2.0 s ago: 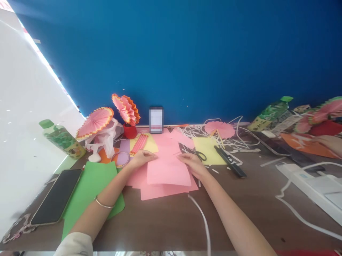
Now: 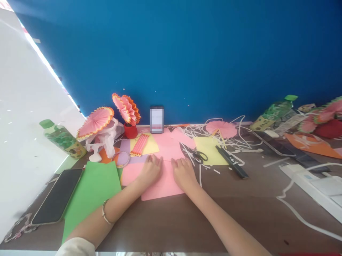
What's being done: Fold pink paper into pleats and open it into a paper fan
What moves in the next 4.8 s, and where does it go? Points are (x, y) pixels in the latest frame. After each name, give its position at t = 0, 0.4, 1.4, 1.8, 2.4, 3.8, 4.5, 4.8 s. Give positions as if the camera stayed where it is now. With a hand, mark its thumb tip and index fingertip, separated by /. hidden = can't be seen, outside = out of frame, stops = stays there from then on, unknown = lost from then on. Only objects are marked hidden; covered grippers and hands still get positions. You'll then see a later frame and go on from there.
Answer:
pink paper sheet with orange trim: (167, 169) (167, 169) (167, 165) (167, 164) (167, 161) (166, 154) stops
left hand: (166, 163)/(173, 156) (171, 168)/(174, 156) (168, 156)/(167, 155) (167, 156)/(166, 151) (164, 152)/(164, 150) (164, 154)/(167, 154) (164, 154)/(165, 155) (164, 154)/(165, 156)
right hand: (187, 165)/(183, 159) (186, 165)/(177, 157) (188, 156)/(188, 157) (189, 156)/(189, 157) (189, 155)/(188, 156) (187, 157)/(186, 159) stops

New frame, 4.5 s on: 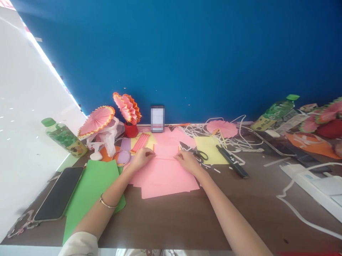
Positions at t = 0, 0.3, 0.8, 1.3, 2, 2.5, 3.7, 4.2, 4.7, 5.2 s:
pink paper sheet with orange trim: (166, 152) (166, 152) (167, 152) (167, 152) (167, 151) (167, 152) (166, 162) stops
left hand: (165, 153)/(165, 154) (165, 153)/(165, 155) (163, 155)/(168, 156) (173, 163)/(174, 155) (177, 167)/(176, 154) (170, 160)/(176, 155) (165, 155)/(167, 157) (160, 155)/(166, 156) (160, 156)/(162, 160) (166, 155)/(164, 157)
right hand: (186, 154)/(187, 157) (186, 154)/(188, 156) (185, 154)/(187, 155) (186, 153)/(187, 155) (177, 165)/(180, 154) (191, 158)/(186, 160) (188, 157)/(187, 158) (191, 157)/(188, 159) (187, 159)/(188, 161) (186, 158)/(189, 160)

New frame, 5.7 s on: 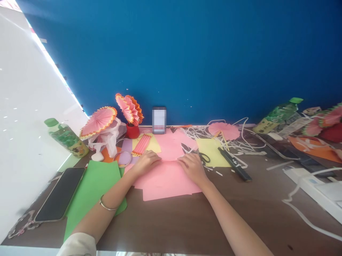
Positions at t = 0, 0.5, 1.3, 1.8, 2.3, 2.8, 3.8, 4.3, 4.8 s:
left hand: (170, 160)/(171, 159) (172, 161)/(176, 160) (164, 157)/(168, 157) (166, 158)/(168, 158) (165, 155)/(167, 155) (166, 154)/(165, 157) (173, 166)/(176, 157) (178, 169)/(178, 157) (174, 165)/(177, 157)
right hand: (189, 157)/(188, 159) (182, 161)/(180, 160) (193, 158)/(185, 158) (189, 160)/(187, 162) (189, 158)/(189, 160) (188, 158)/(189, 160) (190, 157)/(188, 160) (180, 166)/(180, 156) (188, 160)/(185, 156)

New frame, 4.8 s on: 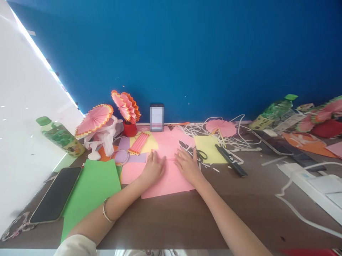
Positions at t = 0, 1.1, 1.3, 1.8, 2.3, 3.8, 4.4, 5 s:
pink paper sheet with orange trim: (167, 155) (165, 158) (165, 159) (165, 159) (165, 162) (166, 159) stops
left hand: (172, 162)/(176, 154) (165, 154)/(166, 154) (163, 155)/(166, 155) (161, 154)/(166, 156) (161, 159)/(164, 161) (170, 157)/(170, 158) (168, 156)/(170, 157) (164, 157)/(165, 158)
right hand: (186, 158)/(183, 154) (188, 156)/(184, 156) (189, 156)/(184, 157) (192, 158)/(184, 159) (185, 158)/(186, 161) (185, 156)/(182, 159) stops

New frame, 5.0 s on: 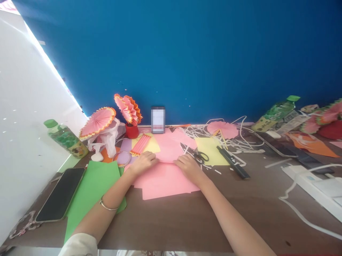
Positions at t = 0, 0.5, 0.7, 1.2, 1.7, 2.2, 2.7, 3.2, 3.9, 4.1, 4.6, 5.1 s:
left hand: (165, 158)/(166, 160) (165, 156)/(168, 157) (165, 155)/(167, 156) (165, 154)/(165, 155) (165, 158)/(167, 159) (167, 157)/(168, 158) (168, 158)/(169, 158) (166, 157)/(169, 157) (167, 155)/(165, 157) (165, 154)/(166, 156) (168, 163)/(173, 159) (175, 167)/(178, 157)
right hand: (190, 160)/(184, 162) (188, 159)/(184, 162) (188, 158)/(185, 159) (187, 156)/(185, 158) (187, 156)/(185, 160) (184, 157)/(182, 159) (185, 159)/(184, 161) (184, 157)/(183, 160) (183, 156)/(183, 158) (183, 156)/(184, 158) (186, 155)/(185, 159) (191, 155)/(188, 157)

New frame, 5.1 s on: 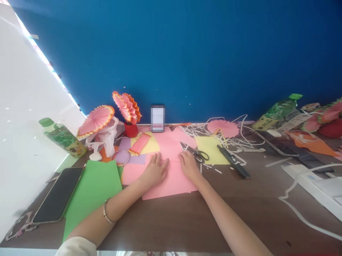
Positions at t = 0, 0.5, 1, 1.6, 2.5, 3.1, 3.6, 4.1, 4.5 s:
left hand: (175, 167)/(178, 157) (175, 167)/(176, 156) (175, 166)/(177, 156) (165, 156)/(169, 155) (166, 157)/(167, 158) (163, 156)/(166, 157) (161, 156)/(166, 160) (165, 159)/(162, 163) (168, 157)/(168, 155)
right hand: (191, 154)/(188, 156) (190, 161)/(183, 160) (191, 160)/(184, 158) (185, 157)/(183, 154) (185, 159)/(185, 160) (187, 157)/(186, 159) (190, 158)/(186, 161) (188, 159)/(187, 163) (184, 159)/(187, 161)

